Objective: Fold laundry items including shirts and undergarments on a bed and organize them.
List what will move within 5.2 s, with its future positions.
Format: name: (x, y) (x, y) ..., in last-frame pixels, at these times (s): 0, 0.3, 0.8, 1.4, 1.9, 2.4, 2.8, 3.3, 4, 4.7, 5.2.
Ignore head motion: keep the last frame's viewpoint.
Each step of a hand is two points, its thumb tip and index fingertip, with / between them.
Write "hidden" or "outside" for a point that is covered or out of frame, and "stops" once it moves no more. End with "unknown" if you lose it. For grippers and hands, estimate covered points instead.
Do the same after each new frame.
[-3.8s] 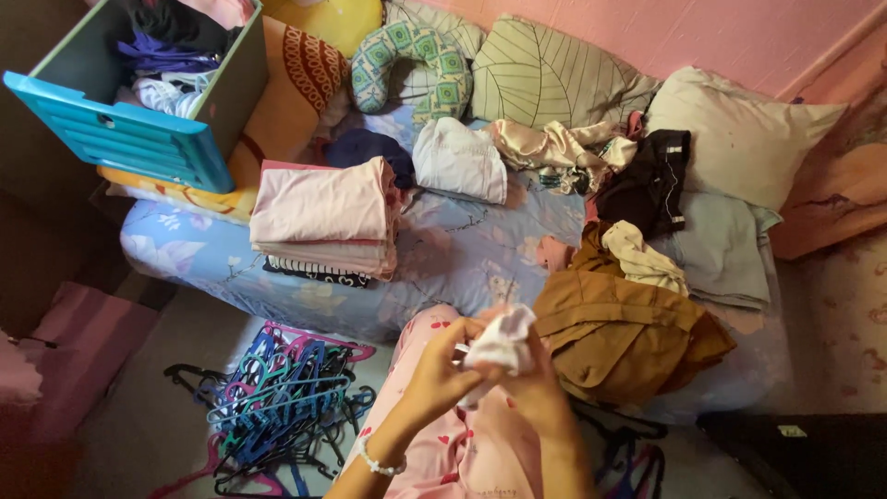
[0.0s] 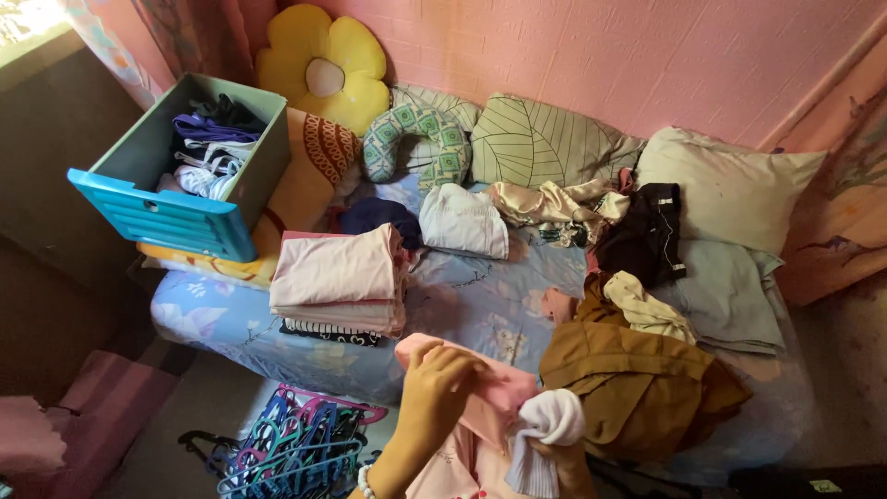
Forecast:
white rolled socks: hidden (503, 452) (529, 452) (533, 448) (546, 455) (515, 378) (494, 468) (466, 450) hidden hidden hidden
pink fabric pouch: (485, 390) (476, 384) (467, 379) (466, 376) (478, 401) (456, 396) (469, 420) (465, 419) (464, 415) (495, 394) (472, 391)
left hand: (476, 375)/(478, 365) (480, 379)/(483, 367) (419, 337)/(423, 332) (399, 336)/(398, 332) (455, 403)/(469, 389) (444, 455)/(465, 460) (450, 490)/(466, 488) (423, 471)/(430, 464) (431, 483)/(449, 469) (426, 407)/(420, 369) (440, 387)/(436, 352)

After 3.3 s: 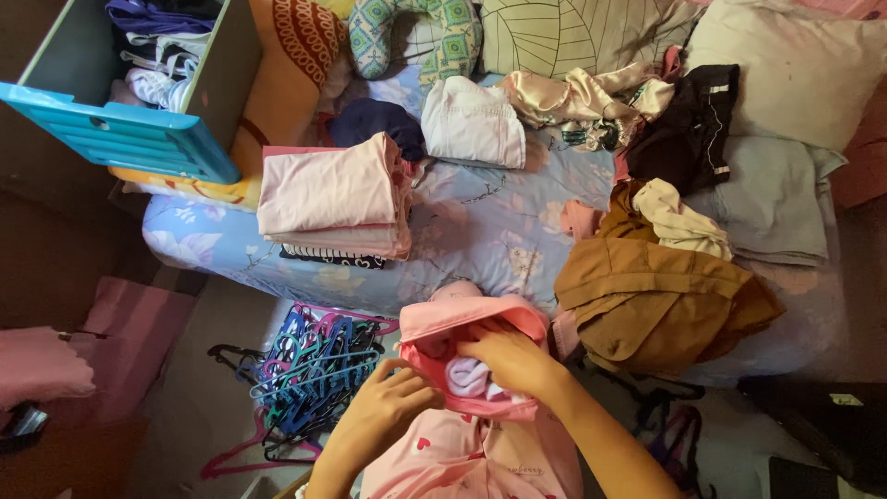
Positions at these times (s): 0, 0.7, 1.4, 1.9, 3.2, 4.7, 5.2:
pink fabric pouch: (471, 351) (470, 350) (499, 334) (473, 336) outside outside outside
left hand: (428, 408)/(435, 402) (437, 418)/(455, 406) (430, 342)/(422, 304) (444, 327)/(437, 292) (262, 55)/(252, 46) (211, 62)/(199, 52) (197, 31)/(180, 3)
right hand: (474, 369)/(460, 340) (463, 376)/(457, 358) (420, 344)/(423, 337) (518, 289)/(526, 301) (344, 162)/(357, 82) outside (222, 6)/(219, 7)

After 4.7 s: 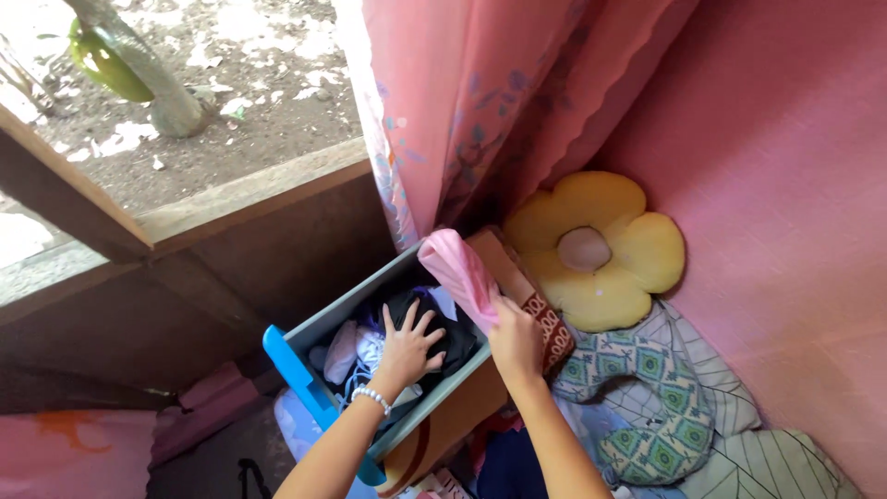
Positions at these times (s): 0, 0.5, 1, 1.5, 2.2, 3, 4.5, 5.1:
left hand: (443, 356)/(441, 332) (453, 344)/(458, 313) (482, 355)/(487, 318) outside outside outside outside outside
right hand: (500, 317)/(490, 284) (489, 300)/(486, 293) outside/(594, 495) outside outside outside outside outside

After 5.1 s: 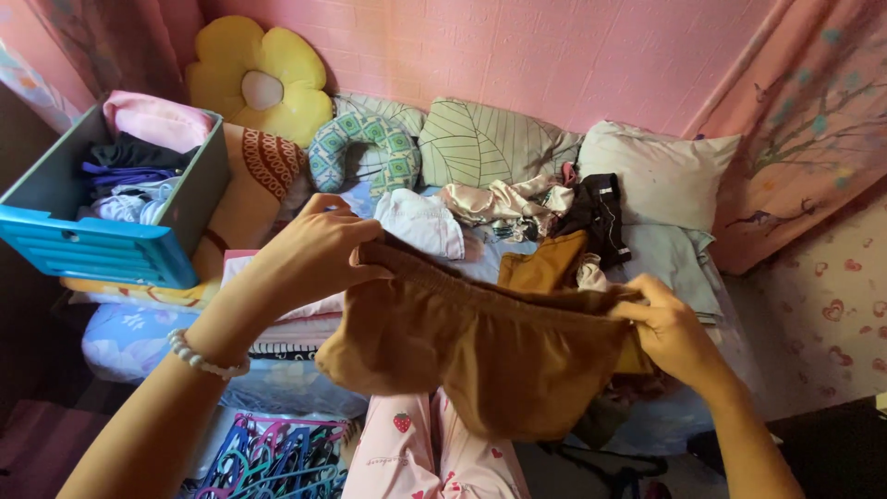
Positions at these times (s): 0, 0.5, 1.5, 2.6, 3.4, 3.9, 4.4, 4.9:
tan brown shorts: (485, 344) (501, 357) (449, 351) (440, 436) (425, 234) (412, 219) stops
mustard drawstring shorts: (543, 266) (543, 266) (543, 266) (543, 266) (543, 266) (536, 266) (518, 295) (474, 296)
left hand: (388, 282)/(369, 252) (315, 307)/(290, 292) (435, 323)/(443, 288) (412, 405)/(403, 403) (383, 219)/(362, 208) (422, 329)/(415, 316) (493, 360)/(473, 308) (404, 293)/(395, 271)
right hand: (640, 316)/(618, 307) (690, 384)/(728, 379) (522, 302)/(517, 276) (481, 391)/(493, 380) (460, 228)/(469, 224) (494, 326)/(512, 288) (543, 320)/(550, 282) (640, 312)/(639, 286)

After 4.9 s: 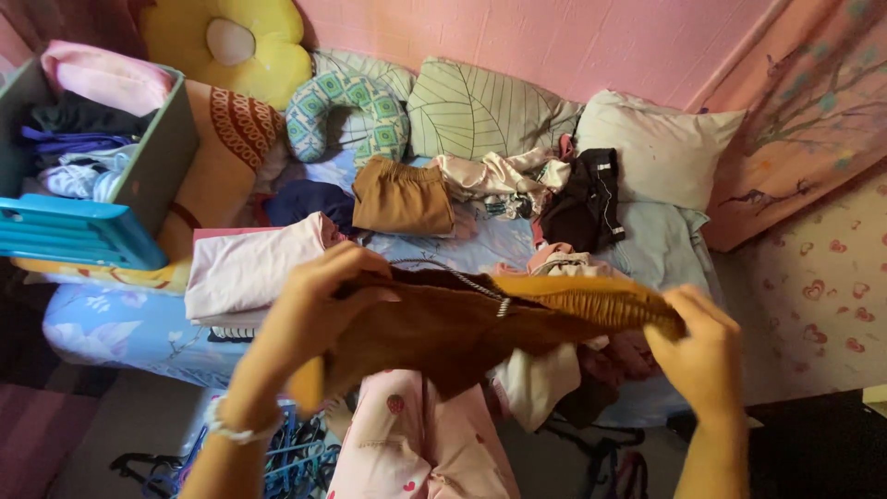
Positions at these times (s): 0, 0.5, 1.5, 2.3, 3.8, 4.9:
mustard drawstring shorts: (478, 322) (530, 421) (503, 407) (422, 440) (414, 185) (400, 196)
cream shorts: (547, 363) (547, 363) (547, 363) (547, 363) (547, 363) (564, 307)
left hand: (394, 300)/(383, 275) (329, 321)/(319, 302) (454, 385)/(451, 314) outside (371, 169)/(358, 164) (449, 400)/(448, 381)
right hand: (653, 318)/(654, 291) (678, 397)/(692, 347) (506, 388)/(517, 345) outside (460, 193)/(464, 187) (512, 311)/(509, 303)

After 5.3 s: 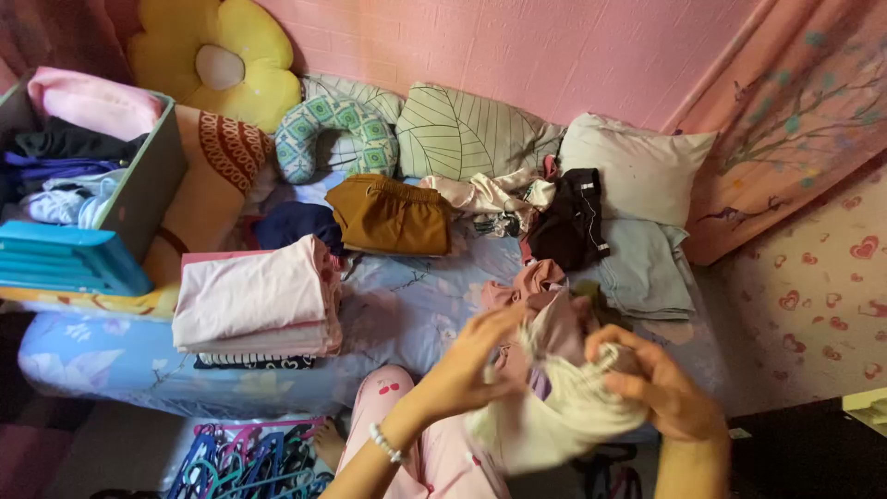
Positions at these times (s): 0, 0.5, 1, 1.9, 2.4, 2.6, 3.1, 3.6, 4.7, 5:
cream shorts: (561, 403) (602, 455) (481, 363) (434, 422) (426, 436) (416, 429) (417, 289) (409, 202) (412, 215) (412, 215)
dark mauve garment: (561, 326) (561, 326) (561, 326) (561, 326) (561, 326) (561, 326) (561, 326) (561, 326) (488, 364) (439, 416)
left hand: (517, 389)/(522, 322) (445, 390)/(451, 369) (495, 375)/(483, 346) outside (404, 416)/(384, 387) (389, 412)/(345, 398) (384, 283)/(361, 276) (387, 227)/(381, 203) (511, 354)/(519, 308) (482, 344)/(493, 327)
right hand: (617, 377)/(594, 351) (739, 392)/(731, 387) (509, 374)/(512, 330) outside (455, 413)/(467, 384) (449, 408)/(479, 381) (457, 285)/(475, 282) (428, 227)/(428, 211) (518, 368)/(529, 358) (496, 395)/(483, 356)

